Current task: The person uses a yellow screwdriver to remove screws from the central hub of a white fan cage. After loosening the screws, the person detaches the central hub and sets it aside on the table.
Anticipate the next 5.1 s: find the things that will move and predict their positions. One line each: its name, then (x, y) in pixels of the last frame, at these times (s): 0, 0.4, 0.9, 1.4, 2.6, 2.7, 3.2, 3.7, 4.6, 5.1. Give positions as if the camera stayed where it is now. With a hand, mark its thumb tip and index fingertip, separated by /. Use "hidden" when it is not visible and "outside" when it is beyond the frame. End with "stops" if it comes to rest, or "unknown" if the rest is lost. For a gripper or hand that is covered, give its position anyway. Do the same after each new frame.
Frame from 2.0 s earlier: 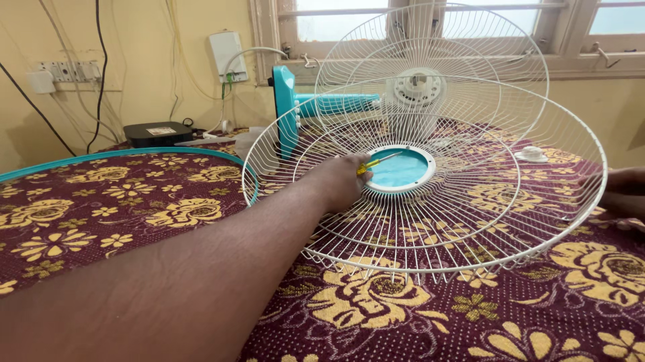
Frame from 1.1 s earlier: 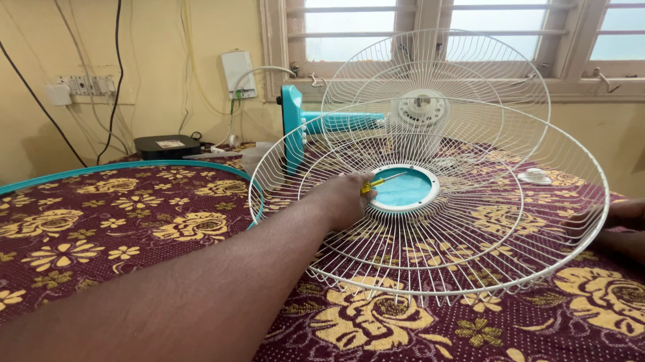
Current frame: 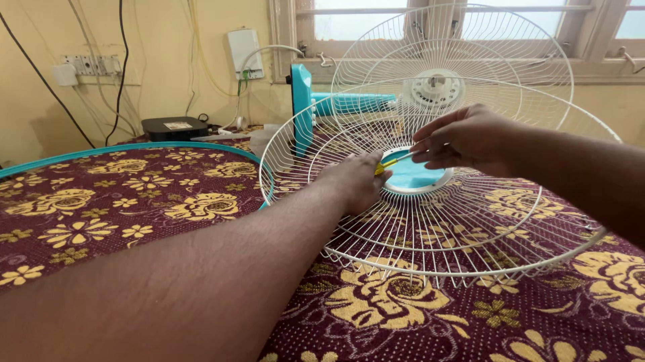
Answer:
yellow screwdriver: (390, 163) (393, 138) (417, 115) (474, 108) (444, 120) (443, 120) (446, 119) (441, 119) stops
left hand: (389, 172)/(378, 150) (403, 125)/(390, 105) (410, 150)/(386, 124) (411, 188)/(401, 168) (409, 188)/(396, 166) unknown
right hand: (428, 136)/(418, 138) (409, 154)/(398, 156) (435, 121)/(426, 142) (478, 92)/(478, 99) (440, 116)/(454, 119) (437, 117)/(453, 116) (441, 122)/(459, 89) (436, 123)/(441, 85) (448, 114)/(453, 77) (442, 115)/(460, 86)

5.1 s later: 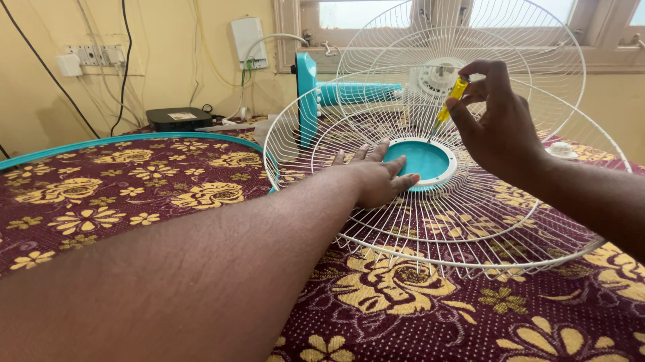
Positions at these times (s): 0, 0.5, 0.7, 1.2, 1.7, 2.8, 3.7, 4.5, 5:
right hand: (451, 105)/(470, 74) (451, 96)/(465, 72) (453, 95)/(463, 73) (452, 100)/(465, 72) (441, 114)/(457, 74) (453, 104)/(460, 72) (453, 104)/(466, 75) (446, 105)/(454, 74) (453, 102)/(456, 64)

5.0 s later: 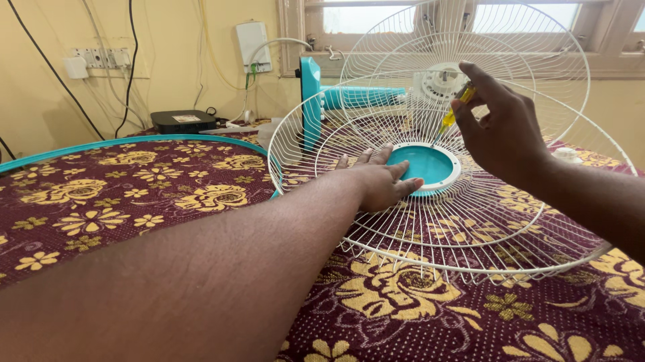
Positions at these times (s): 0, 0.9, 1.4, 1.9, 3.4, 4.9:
left hand: (421, 182)/(406, 164) (421, 182)/(406, 165) (421, 182)/(407, 166) (420, 182)/(406, 166) (422, 182)/(407, 166) (426, 173)/(404, 145)
right hand: (457, 106)/(461, 68) (465, 105)/(480, 73) (459, 105)/(468, 75) (459, 106)/(465, 78) (463, 108)/(478, 76) (467, 102)/(480, 78)

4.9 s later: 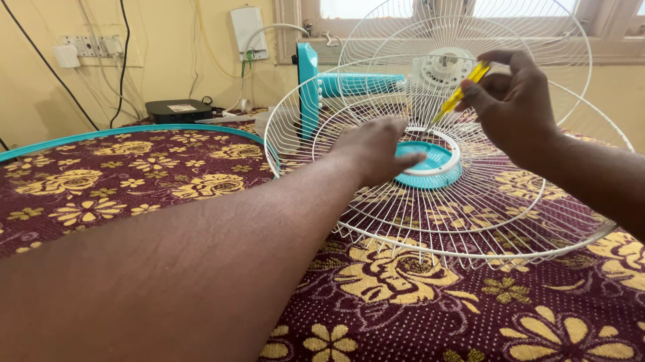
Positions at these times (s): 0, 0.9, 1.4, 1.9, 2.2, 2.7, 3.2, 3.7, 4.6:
yellow screwdriver: (457, 97) (390, 122) (389, 130) (390, 115) (375, 130) (401, 137) (401, 139) (406, 129) (485, 134)
small metal screw: (427, 132) (429, 132) (429, 132) (430, 132) (430, 133) (429, 131) (427, 130) (547, 75) hidden
left hand: (424, 160)/(403, 132) (374, 150)/(371, 149) (382, 137)/(376, 140) (383, 116)/(377, 124) (365, 107)/(368, 120) (403, 139)/(388, 141) (407, 152)/(386, 149) (415, 138)/(392, 133) (494, 142)/(465, 155)
right hand: (467, 87)/(480, 62) (430, 141)/(433, 134) (432, 139)/(434, 137) (434, 137)/(434, 134) (435, 137)/(436, 133) (433, 136)/(436, 133) (432, 131)/(431, 125) (554, 83)/(554, 83) (613, 192)/(610, 182)

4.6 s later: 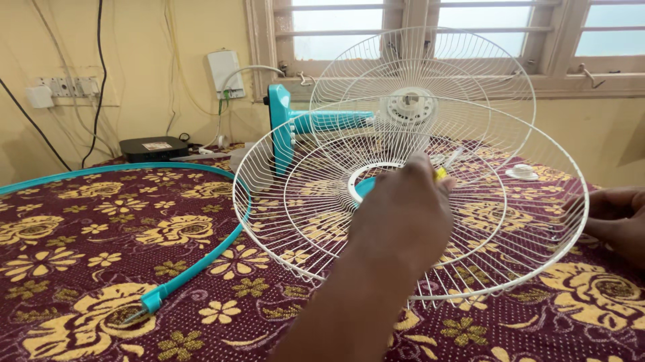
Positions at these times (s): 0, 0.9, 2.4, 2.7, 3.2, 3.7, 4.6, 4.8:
yellow screwdriver: (440, 172) (516, 195) (225, 203) (223, 206) (218, 202) (211, 201) outside outside
white wire front fan cage: (399, 191) (399, 191) (399, 191) (398, 190) (397, 186) (397, 178) (242, 106) (153, 131)
left hand: (448, 180)/(425, 191) (518, 212)/(492, 207) (263, 214)/(248, 213) (277, 230)/(243, 222) (275, 223)/(237, 210) (275, 217)/(237, 211) (50, 170)/(21, 177) outside
right hand: (570, 216)/(566, 206) (580, 238)/(580, 227) (543, 216)/(552, 240) (548, 220)/(547, 240) (554, 219)/(538, 231) (549, 210)/(539, 223) (440, 135)/(439, 147) (345, 141)/(348, 150)

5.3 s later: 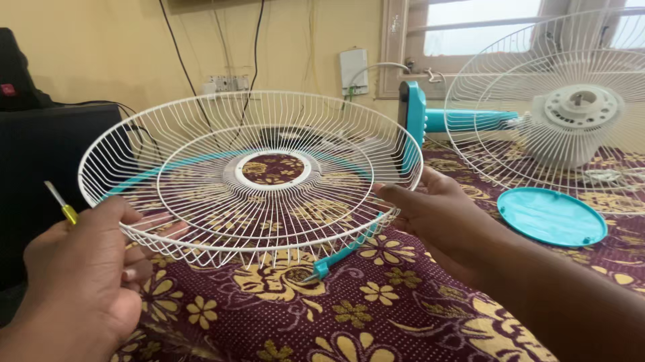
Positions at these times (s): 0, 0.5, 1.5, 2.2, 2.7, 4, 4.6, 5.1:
yellow screwdriver: (68, 211) (94, 207) (183, 182) (342, 174) (484, 221) (389, 203) (396, 188) (439, 203)
white wire front fan cage: (263, 173) (253, 183) (244, 186) stops
round turquoise hub cap: (551, 216) (551, 216) (551, 216) (551, 216) (563, 207) (460, 185) (444, 162) (383, 166)
left hand: (132, 216)/(107, 225) (146, 205)/(126, 212) (190, 174)/(184, 189) (347, 169)/(341, 190) (490, 219)/(475, 252) (416, 194)/(411, 191) (409, 177)/(430, 201) (356, 175)/(354, 167)
right hand: (379, 183)/(381, 175) (361, 180)/(377, 172) (316, 215)/(337, 157) (503, 224)/(537, 161) (529, 240)/(538, 231) (444, 224)/(438, 213) (428, 252)/(414, 223) (438, 218)/(435, 230)

